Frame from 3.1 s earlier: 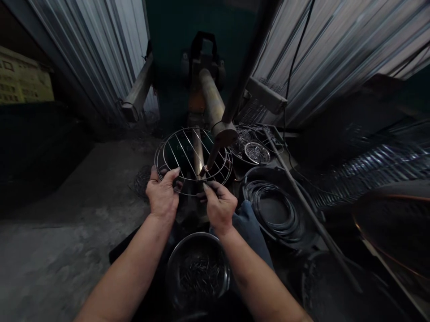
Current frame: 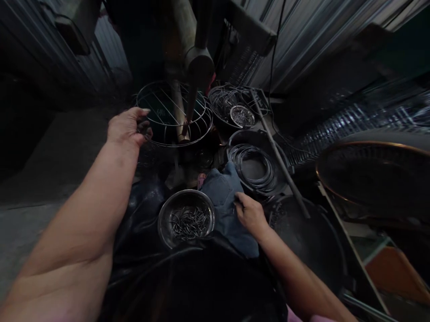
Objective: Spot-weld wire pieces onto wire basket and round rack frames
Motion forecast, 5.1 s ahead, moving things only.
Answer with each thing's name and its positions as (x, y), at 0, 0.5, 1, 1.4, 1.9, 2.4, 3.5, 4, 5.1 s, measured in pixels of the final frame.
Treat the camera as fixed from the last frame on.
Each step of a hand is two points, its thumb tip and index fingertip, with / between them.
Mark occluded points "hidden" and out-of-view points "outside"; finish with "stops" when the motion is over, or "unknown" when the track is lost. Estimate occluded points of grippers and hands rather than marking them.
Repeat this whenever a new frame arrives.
left hand: (148, 109)/(134, 110) (149, 110)/(141, 110) (148, 111)/(141, 110) (150, 115)/(138, 116) (154, 119)/(141, 119) (156, 119)/(142, 118) (157, 112)/(144, 114) (157, 113)/(140, 114) (153, 107)/(143, 105)
right hand: (239, 201)/(233, 196) (243, 206)/(246, 195) (242, 206)/(235, 206) (243, 196)/(236, 194) (214, 155)/(210, 154) (189, 136)/(186, 136) (190, 128)/(188, 131) (190, 135)/(188, 135) (191, 139)/(185, 138)

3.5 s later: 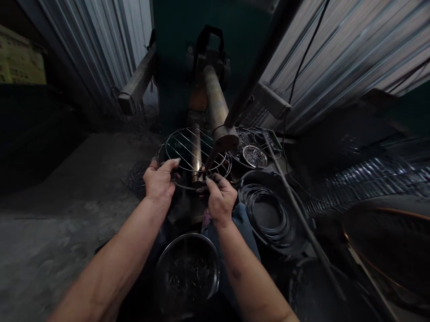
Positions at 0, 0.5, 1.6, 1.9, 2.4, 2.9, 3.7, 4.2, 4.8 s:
left hand: (180, 159)/(167, 158) (179, 159)/(164, 157) (177, 152)/(168, 149) (176, 151)/(168, 148) (174, 149)/(168, 145) (178, 172)/(162, 170) (176, 161)/(162, 162) (177, 161)/(161, 160) (178, 159)/(164, 157)
right hand: (208, 177)/(205, 178) (206, 181)/(204, 180) (207, 186)/(201, 184) (209, 185)/(203, 183) (232, 197)/(229, 194) (201, 190)/(197, 188) (205, 177)/(203, 179) (206, 176)/(204, 179) (209, 187)/(207, 183)

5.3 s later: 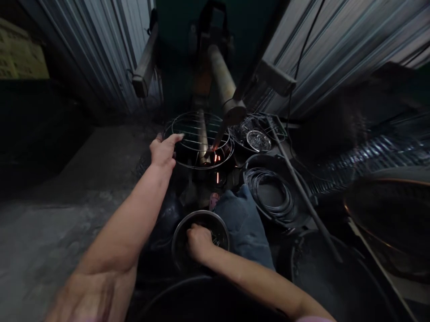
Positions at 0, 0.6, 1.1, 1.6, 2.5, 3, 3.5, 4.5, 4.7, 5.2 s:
right hand: (190, 241)/(189, 239) (219, 172)/(215, 170) (214, 165)/(211, 164) (216, 162)/(213, 163) (214, 156)/(211, 157) (204, 207)/(199, 206) (200, 229)/(195, 227) (220, 166)/(216, 163) (213, 165)/(210, 163) (215, 158)/(211, 158)

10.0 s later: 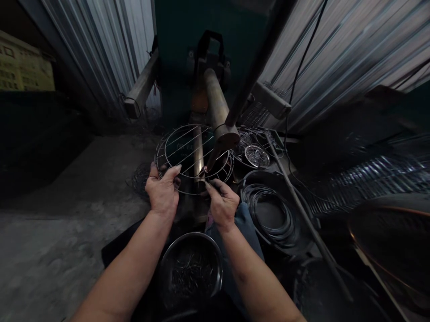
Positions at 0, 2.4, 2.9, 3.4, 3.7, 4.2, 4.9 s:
round wire basket frame: (194, 159) (193, 163) (190, 165) (191, 166) (189, 167) (193, 163) (190, 158)
left hand: (181, 165)/(167, 164) (174, 158)/(163, 154) (168, 159)/(158, 160) (172, 168)/(160, 169) (171, 169)/(157, 169) (177, 169)/(165, 165) (176, 161)/(166, 158)
right hand: (208, 183)/(206, 183) (189, 286)/(184, 283) (211, 266)/(202, 265) (266, 259)/(259, 260) (260, 262)/(252, 262) (205, 189)/(201, 186) (207, 178)/(205, 179)

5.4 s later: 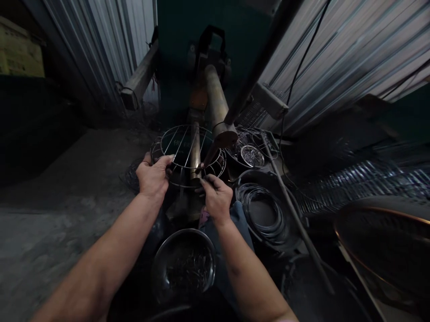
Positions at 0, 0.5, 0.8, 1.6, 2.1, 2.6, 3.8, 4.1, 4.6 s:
left hand: (173, 155)/(161, 153) (175, 157)/(163, 157) (174, 156)/(162, 155) (174, 159)/(158, 155) (175, 163)/(159, 156) (175, 164)/(155, 156) (176, 164)/(160, 161) (175, 164)/(159, 161) (182, 163)/(165, 160)
right hand: (202, 179)/(201, 177) (205, 177)/(202, 177) (192, 232)/(183, 228) (189, 261)/(187, 264) (193, 267)/(189, 266) (194, 260)/(192, 257) (204, 197)/(200, 194) (197, 182)/(194, 179) (202, 182)/(198, 180)

